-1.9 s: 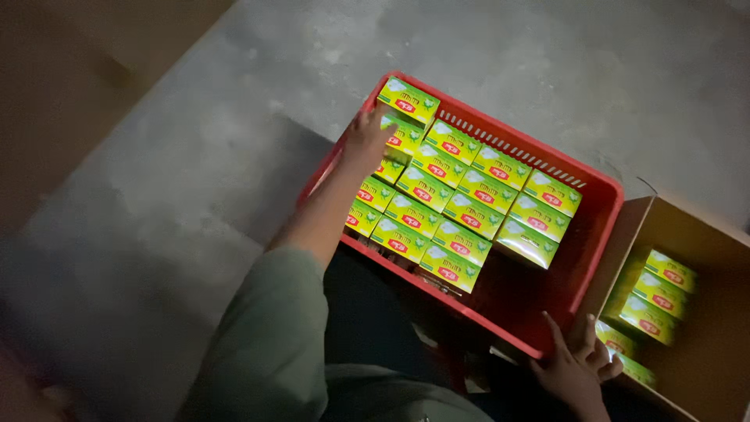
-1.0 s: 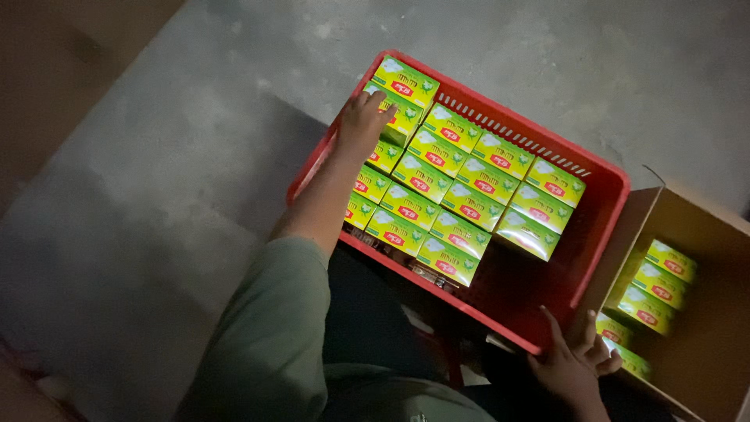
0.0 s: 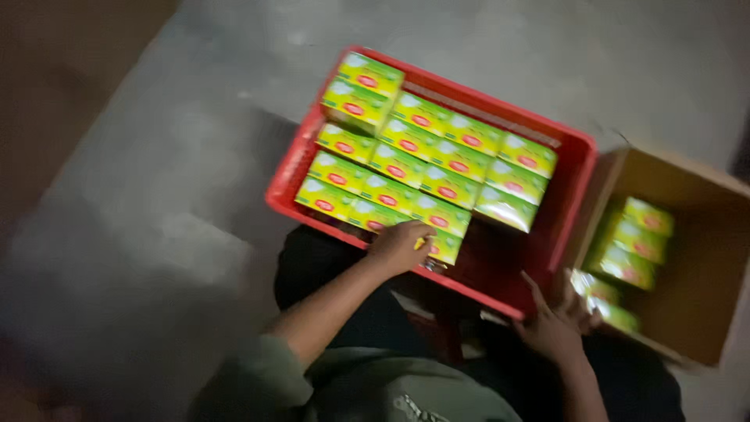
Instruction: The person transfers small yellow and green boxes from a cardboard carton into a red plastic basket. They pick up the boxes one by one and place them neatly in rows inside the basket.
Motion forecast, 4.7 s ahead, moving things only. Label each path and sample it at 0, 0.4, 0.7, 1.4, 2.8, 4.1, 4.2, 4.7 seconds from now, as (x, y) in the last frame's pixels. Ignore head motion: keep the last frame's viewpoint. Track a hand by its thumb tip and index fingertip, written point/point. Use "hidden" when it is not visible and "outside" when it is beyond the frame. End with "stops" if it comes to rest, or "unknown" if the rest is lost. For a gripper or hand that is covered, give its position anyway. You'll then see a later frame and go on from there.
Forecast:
yellow and green box: (615, 318) (615, 318) (615, 318) (613, 306) (575, 288) (353, 136) stops
left hand: (430, 242)/(434, 235) (434, 246)/(427, 245) (435, 243)/(427, 246) (430, 237)/(426, 245) (455, 268)/(463, 247) (340, 147)/(339, 110) (336, 140)/(340, 111) (351, 156)/(346, 107)
right hand: (511, 321)/(524, 273) (520, 321)/(529, 277) (563, 311)/(569, 293) (632, 336)/(609, 297) (573, 319)/(625, 287) (513, 330)/(531, 285) stops

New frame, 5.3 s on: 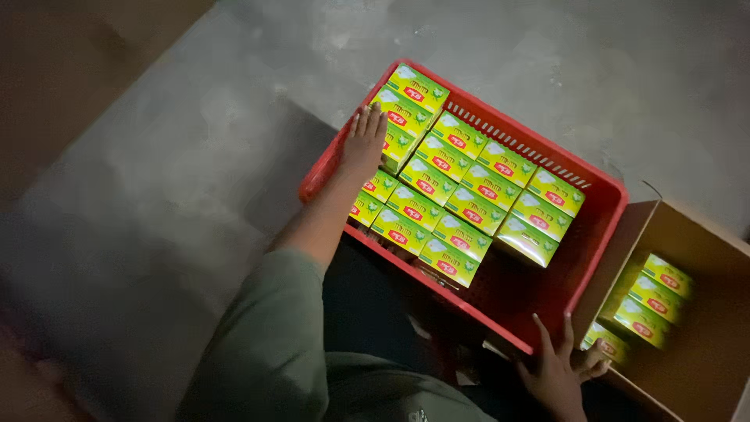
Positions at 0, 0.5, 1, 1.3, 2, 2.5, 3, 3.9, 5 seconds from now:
yellow and green box: (641, 322) (641, 322) (641, 322) (641, 322) (641, 322) (641, 322) (633, 321) (619, 311) (596, 357)
left hand: (380, 159)/(384, 113) (401, 186)/(418, 165) (458, 278)/(464, 273) (466, 276)/(457, 276) (468, 269)/(451, 276) (466, 270)/(453, 277) (468, 270)/(456, 278) (472, 268)/(456, 274) (484, 302)/(495, 281)
right hand: (513, 361)/(533, 316) (512, 361)/(529, 320) (520, 355)/(532, 322) (557, 348)/(558, 341) (636, 335)/(648, 304) (600, 359)/(629, 312) (609, 337)/(656, 325) (623, 326)/(627, 300) (589, 397)/(640, 370)

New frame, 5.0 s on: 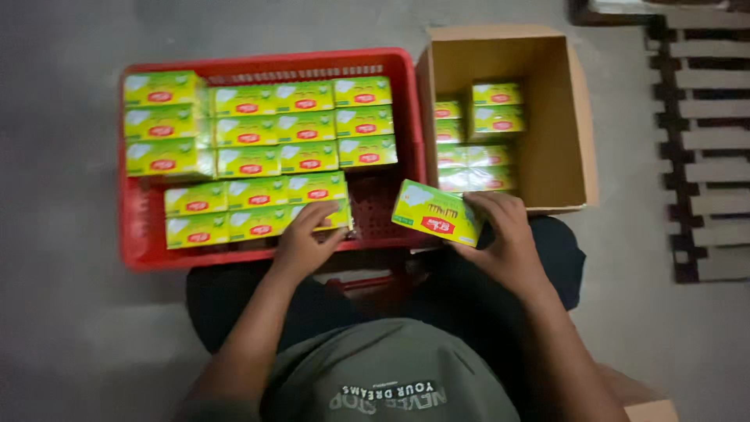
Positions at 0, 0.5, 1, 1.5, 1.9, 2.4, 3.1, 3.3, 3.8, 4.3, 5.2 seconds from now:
yellow and green box: (437, 213) (353, 246) (262, 138) (247, 106) (244, 104) (245, 99) (239, 100) stops
yellow and green box: (498, 120) (498, 120) (498, 120) (498, 120) (498, 120) (498, 120) (498, 120) (498, 120) (498, 120) (491, 132) (452, 177)
left hand: (346, 232)/(340, 210) (328, 273)/(328, 226) (241, 160)/(240, 115) (218, 119)/(228, 86) (224, 111)/(221, 86) (226, 107)/(220, 81) (294, 182)/(311, 175) (329, 230)/(334, 221) (333, 226)/(331, 227) stops
right hand: (454, 246)/(466, 199) (380, 268)/(364, 220) (432, 255)/(434, 204) (422, 263)/(417, 214) (414, 266)/(414, 220) (422, 263)/(415, 217) (422, 259)/(414, 214) (409, 253)/(410, 205) (446, 222)/(446, 200) (484, 139)/(506, 108) (479, 184)/(472, 161)

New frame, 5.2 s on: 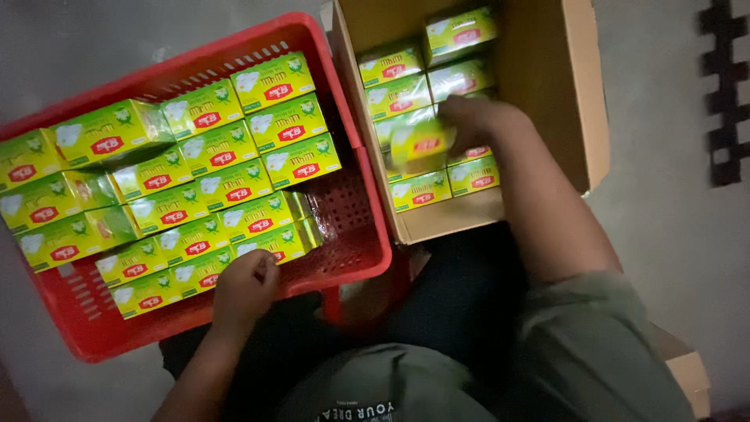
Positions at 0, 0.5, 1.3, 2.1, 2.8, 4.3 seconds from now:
yellow and green box: (423, 143) (448, 193) (292, 336) (130, 245) (128, 168) (120, 176)
left hand: (271, 260)/(272, 264) (269, 266)/(273, 267) (284, 364)/(264, 321) (138, 265)/(87, 239) (121, 189)/(103, 166) (302, 273)/(309, 262)
right hand: (454, 158)/(442, 123) (468, 237)/(486, 183) (332, 351)/(299, 306) (436, 238)/(455, 184) (451, 217)/(459, 190) (425, 228)/(446, 185)

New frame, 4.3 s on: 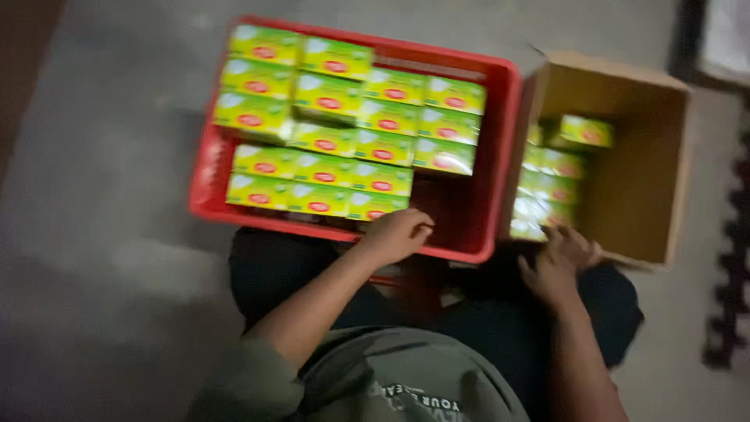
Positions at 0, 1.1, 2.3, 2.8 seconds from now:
yellow and green box: (585, 131) (585, 133) (627, 165) (494, 241)
left hand: (429, 229)/(431, 226) (433, 226)/(418, 234) (441, 225)/(426, 236) (436, 258)/(440, 205)
right hand: (511, 256)/(542, 231) (570, 166)/(596, 123) (620, 198)/(667, 169) (506, 275)/(530, 226)

